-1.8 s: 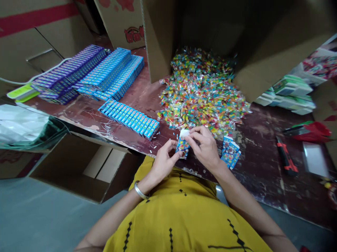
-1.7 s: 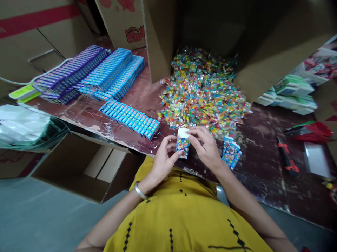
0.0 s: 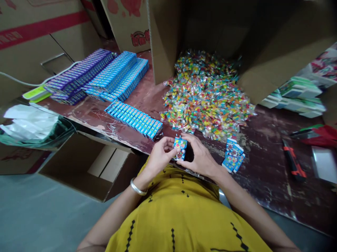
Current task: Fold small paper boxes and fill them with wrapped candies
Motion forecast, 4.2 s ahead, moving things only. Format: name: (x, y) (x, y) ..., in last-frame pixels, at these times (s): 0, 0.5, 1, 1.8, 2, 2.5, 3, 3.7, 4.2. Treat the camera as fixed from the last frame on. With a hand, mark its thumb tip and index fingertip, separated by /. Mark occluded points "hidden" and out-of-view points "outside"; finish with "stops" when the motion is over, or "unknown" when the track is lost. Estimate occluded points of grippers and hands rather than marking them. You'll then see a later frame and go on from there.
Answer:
small blue paper box: (180, 149) (161, 129) (160, 133) stops
small blue paper box: (232, 155) (234, 155) (232, 157) (193, 160) (191, 146) (193, 150) (192, 161) (191, 163) (189, 163)
left hand: (182, 149)/(176, 143) (164, 131)/(158, 121) (198, 153)/(194, 146) (203, 167)/(204, 160) (196, 147)/(196, 149) (195, 153)/(186, 132) (200, 163)/(192, 147) (198, 163)/(190, 145) (196, 159)/(192, 146)
right hand: (180, 162)/(181, 137) (232, 150)/(237, 146) (241, 146)/(246, 150) (200, 164)/(203, 164) (203, 149)/(205, 138) (198, 145)/(201, 135) (198, 149)/(197, 150) (195, 147)/(197, 150) (196, 154)/(194, 149)

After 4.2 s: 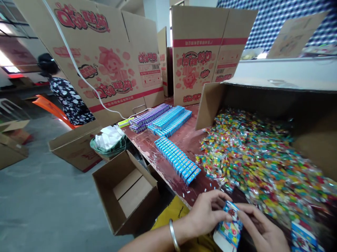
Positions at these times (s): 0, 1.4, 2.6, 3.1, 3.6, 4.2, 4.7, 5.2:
small blue paper box: (230, 225) (230, 211) (233, 215) (235, 216) (227, 212) (200, 171) (199, 174) (197, 178)
small blue paper box: (305, 239) (305, 239) (305, 239) (305, 239) (305, 239) (305, 239) (315, 251) outside
left hand: (238, 226)/(233, 205) (234, 215)/(233, 210) (236, 214)/(226, 194) (235, 217)/(229, 195) (232, 209)/(225, 193) (202, 176)/(203, 168) (217, 189)/(216, 179) (247, 227)/(246, 219)
right hand: (238, 220)/(234, 212) (286, 201)/(282, 199) (240, 204)/(246, 199) (237, 199)/(240, 204) (229, 230)/(230, 195) (285, 222)/(288, 209) (298, 246)/(313, 241) (316, 238)/(321, 245)

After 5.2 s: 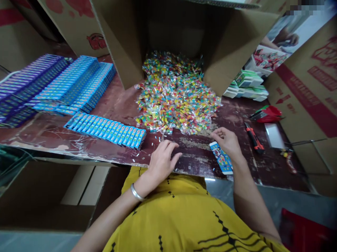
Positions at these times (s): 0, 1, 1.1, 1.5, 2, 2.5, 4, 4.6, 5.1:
small blue paper box: (222, 157) (195, 162) (184, 157) (159, 161) (161, 168) (162, 161) (158, 166) (163, 158) (169, 157)
left hand: (180, 153)/(179, 149) (195, 167)/(184, 153) (198, 169)/(185, 152) (178, 156)/(179, 140) (174, 159)/(178, 156) (176, 154)/(163, 139) (171, 158)/(167, 145) (170, 152)/(168, 139) (168, 151)/(159, 150)
right hand: (211, 134)/(212, 136) (201, 144)/(205, 145) (191, 142)/(196, 142) (179, 150)/(178, 136) (182, 158)/(179, 154) (175, 143)/(180, 131) (169, 143)/(174, 146) (172, 149)/(173, 142) (188, 134)/(189, 129)

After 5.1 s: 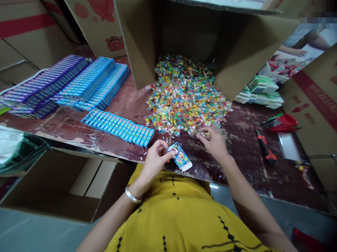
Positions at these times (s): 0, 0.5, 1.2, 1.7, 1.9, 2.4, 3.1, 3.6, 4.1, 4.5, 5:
small blue paper box: (180, 157) (178, 148) (181, 146) (180, 154) (179, 153) (179, 154) (175, 155) (159, 151) (155, 141) (155, 143) (157, 149)
left hand: (176, 152)/(167, 150) (178, 155)/(176, 149) (181, 152)/(174, 138) (181, 157)/(177, 145) (180, 154)/(171, 141) (178, 158)/(175, 139) (175, 156)/(172, 144) (159, 153)/(150, 143) (154, 145)/(150, 134) (153, 143)/(146, 136) (164, 166)/(155, 136)
right hand: (196, 136)/(197, 132) (207, 131)/(209, 130) (185, 141)/(186, 133) (182, 144)/(180, 146) (181, 144)/(182, 136) (178, 142)/(182, 143) (178, 167)/(173, 144) (165, 149)/(166, 144) (160, 142)/(157, 136) (157, 156)/(156, 130) (160, 160)/(158, 136)

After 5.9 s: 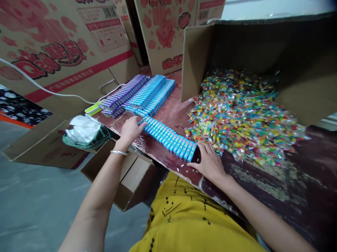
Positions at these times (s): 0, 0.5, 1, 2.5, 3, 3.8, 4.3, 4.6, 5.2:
row of blue candy boxes: (166, 137) (169, 137) (174, 137) (180, 146) (176, 143) (172, 141) (170, 142) (174, 145) (176, 147)
left hand: (146, 123)/(140, 119) (153, 123)/(146, 123) (154, 125)/(147, 118) (163, 126)/(154, 124) (166, 131)/(154, 128) (165, 131)/(155, 127) (162, 122)/(155, 125) (153, 116)/(151, 128) (155, 116)/(149, 127)
right hand: (189, 163)/(195, 144) (188, 151)/(194, 142) (198, 163)/(204, 149) (200, 175)/(203, 149) (189, 175)/(185, 147) (175, 169)/(169, 140) (175, 169)/(169, 138) (165, 161)/(158, 133) (164, 160)/(160, 134)

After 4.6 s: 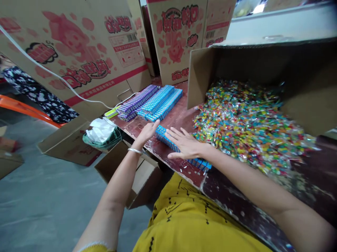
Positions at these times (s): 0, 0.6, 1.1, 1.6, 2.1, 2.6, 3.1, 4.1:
row of blue candy boxes: (178, 146) (180, 148) (182, 151) (184, 147) (182, 146) (198, 164) (192, 153) (150, 89)
left hand: (161, 120)/(159, 131) (163, 120)/(157, 130) (169, 125)/(163, 127) (162, 119)/(159, 124) (164, 138)/(161, 133) (177, 146)/(166, 148) (168, 140)/(159, 144) (142, 103)/(140, 102)
right hand: (169, 159)/(165, 135) (169, 159)/(166, 136) (170, 159)/(166, 136) (195, 144)/(194, 120) (203, 165)/(209, 162) (227, 175)/(234, 182) (220, 163)/(228, 165) (159, 68)/(162, 69)

